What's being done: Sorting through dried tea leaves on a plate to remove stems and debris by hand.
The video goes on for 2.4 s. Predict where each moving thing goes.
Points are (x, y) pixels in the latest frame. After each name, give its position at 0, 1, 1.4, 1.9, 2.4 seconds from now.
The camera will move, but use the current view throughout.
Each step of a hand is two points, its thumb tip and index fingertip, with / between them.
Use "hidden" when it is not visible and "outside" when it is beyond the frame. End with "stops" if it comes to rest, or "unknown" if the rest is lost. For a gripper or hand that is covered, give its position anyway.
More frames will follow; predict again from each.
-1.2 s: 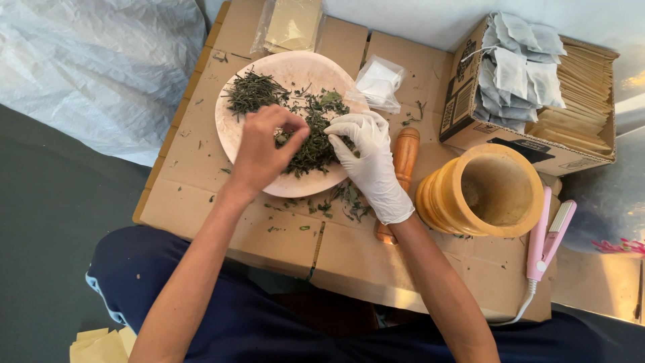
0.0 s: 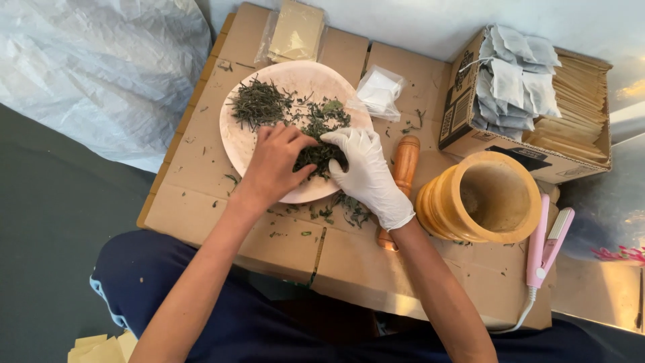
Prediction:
left hand: (312, 169)/(313, 146) (308, 133)/(309, 129) (313, 139)/(316, 134) (290, 161)/(294, 153) (314, 159)/(314, 153)
right hand: (336, 163)/(322, 136) (340, 131)/(328, 121) (346, 132)/(334, 114) (351, 139)/(335, 111) (324, 150)/(322, 141)

